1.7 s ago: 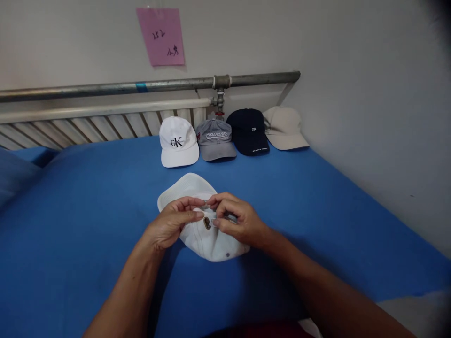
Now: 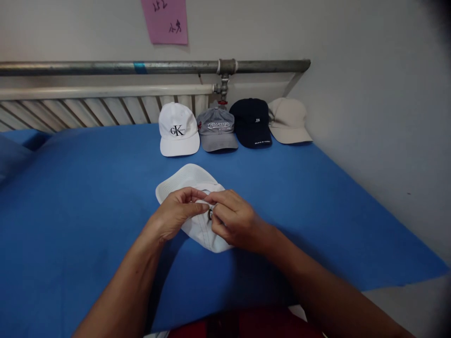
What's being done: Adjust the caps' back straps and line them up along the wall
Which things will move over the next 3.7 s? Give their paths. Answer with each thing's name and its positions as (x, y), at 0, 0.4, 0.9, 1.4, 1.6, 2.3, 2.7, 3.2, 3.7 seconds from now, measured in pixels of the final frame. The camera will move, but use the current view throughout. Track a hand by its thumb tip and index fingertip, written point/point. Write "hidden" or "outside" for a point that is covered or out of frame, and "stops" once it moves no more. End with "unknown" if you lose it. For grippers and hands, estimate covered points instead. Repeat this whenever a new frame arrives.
pale blue-white cap with small dark logo and metal buckle: (199, 208) (199, 208) (200, 209) (201, 210) (201, 209) (211, 209) (213, 209) (217, 210) (215, 213)
left hand: (209, 206)/(207, 197) (211, 204)/(206, 196) (208, 202)/(203, 196) (208, 206)/(205, 198) (209, 202)/(208, 200) (220, 223)/(218, 222) (219, 225)/(205, 233) (211, 225)/(208, 230) (214, 229)/(205, 237)
right hand: (217, 213)/(210, 218) (215, 211)/(212, 217) (214, 212)/(209, 211) (210, 213)/(209, 210) (212, 212)/(208, 208) (219, 219)/(220, 219) (224, 220)/(224, 219) (246, 215)/(240, 203) (236, 222)/(234, 215)

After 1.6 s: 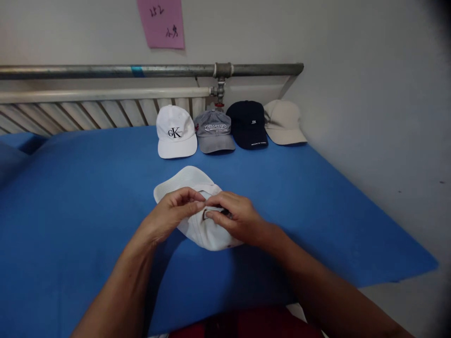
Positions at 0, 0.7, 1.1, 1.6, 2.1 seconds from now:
pale blue-white cap with small dark logo and metal buckle: (198, 209) (208, 209) (209, 210) (213, 211) (211, 213)
left hand: (206, 202)/(205, 201) (216, 223)/(215, 223) (215, 225)/(201, 234) (207, 225)/(205, 230) (210, 229)/(202, 237)
right hand: (209, 213)/(204, 209) (216, 219)/(216, 219) (220, 220)/(220, 219) (241, 214)/(235, 203) (231, 222)/(230, 216)

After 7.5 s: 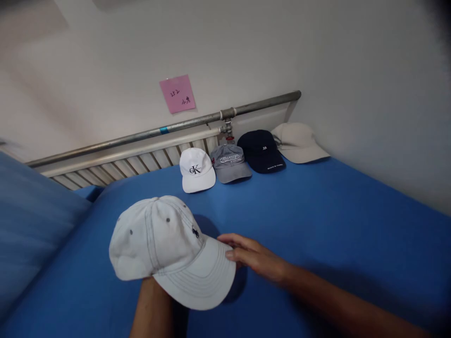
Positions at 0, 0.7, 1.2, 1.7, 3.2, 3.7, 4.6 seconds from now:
pale blue-white cap with small dark logo and metal buckle: (171, 250) (185, 249) (203, 233) (219, 213) (228, 235) (222, 241) (222, 240)
right hand: (227, 254)/(215, 242) (229, 269)/(212, 245) (230, 233)/(223, 235) (239, 225)/(228, 230) (247, 222)/(250, 212) (240, 234)/(243, 222) (242, 233)/(245, 220)

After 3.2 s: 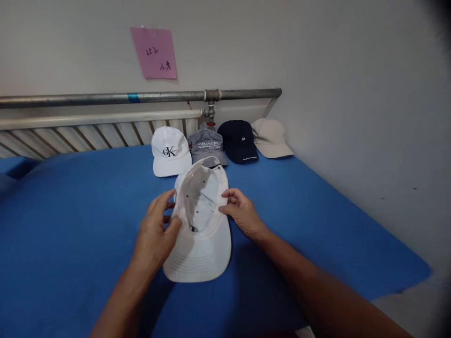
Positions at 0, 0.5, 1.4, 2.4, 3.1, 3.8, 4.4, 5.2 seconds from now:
pale blue-white cap with small dark logo and metal buckle: (200, 221) (193, 226) (193, 226) (194, 226) (194, 228) (185, 274) (185, 286) (185, 286)
left hand: (176, 214)/(176, 191) (204, 226)/(207, 223) (193, 218)/(188, 235) (168, 203)/(155, 197) (173, 205)/(167, 195) (196, 230)/(202, 229) (199, 240)/(203, 239) (202, 236)/(202, 243)
right hand: (220, 208)/(224, 198) (213, 220)/(216, 208) (214, 218)/(219, 205) (216, 217)/(218, 206) (215, 219)/(217, 210) (213, 225)/(208, 208) (214, 226)/(207, 228) (212, 229)/(207, 226)

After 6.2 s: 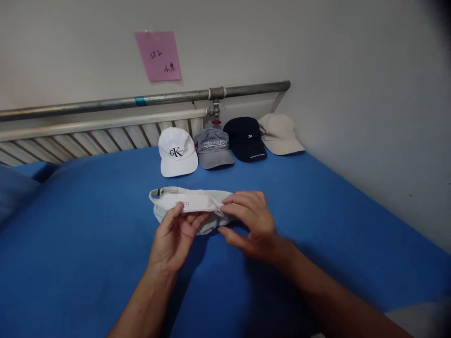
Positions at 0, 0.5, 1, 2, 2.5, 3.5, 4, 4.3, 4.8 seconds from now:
left hand: (184, 200)/(185, 190) (181, 202)/(191, 190) (183, 203)/(193, 192) (198, 210)/(206, 198) (202, 207)/(208, 206) (200, 207)/(206, 208) (199, 209)/(204, 212) (197, 209)/(207, 208) (203, 211)/(209, 212)
right hand: (227, 220)/(223, 210) (235, 210)/(222, 205) (235, 208)/(223, 205) (230, 222)/(215, 216) (227, 222)/(213, 219) stops

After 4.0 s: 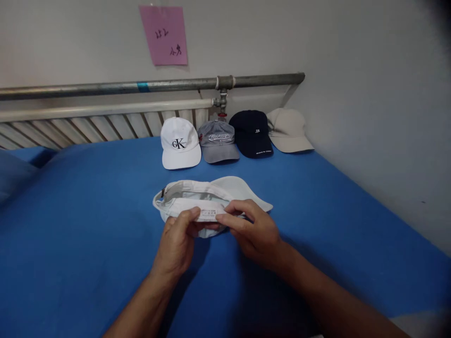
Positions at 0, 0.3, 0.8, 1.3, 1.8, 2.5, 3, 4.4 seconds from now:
pale blue-white cap with small dark logo and metal buckle: (209, 203) (210, 203) (210, 202) (210, 202) (210, 203) (211, 205) (214, 209) (219, 208)
left hand: (202, 206)/(208, 210) (201, 205)/(211, 205) (206, 208)/(213, 210) (206, 208)/(210, 208) (193, 203)/(204, 209) (179, 193)/(201, 199) (190, 206)/(195, 193) (198, 215)/(201, 213)
right hand: (234, 221)/(218, 219) (234, 221)/(218, 218) (233, 223)/(218, 219) (233, 225)/(218, 221) (233, 224)/(218, 216) (227, 217)/(220, 211) (231, 215)/(226, 218) (223, 229)/(212, 228)

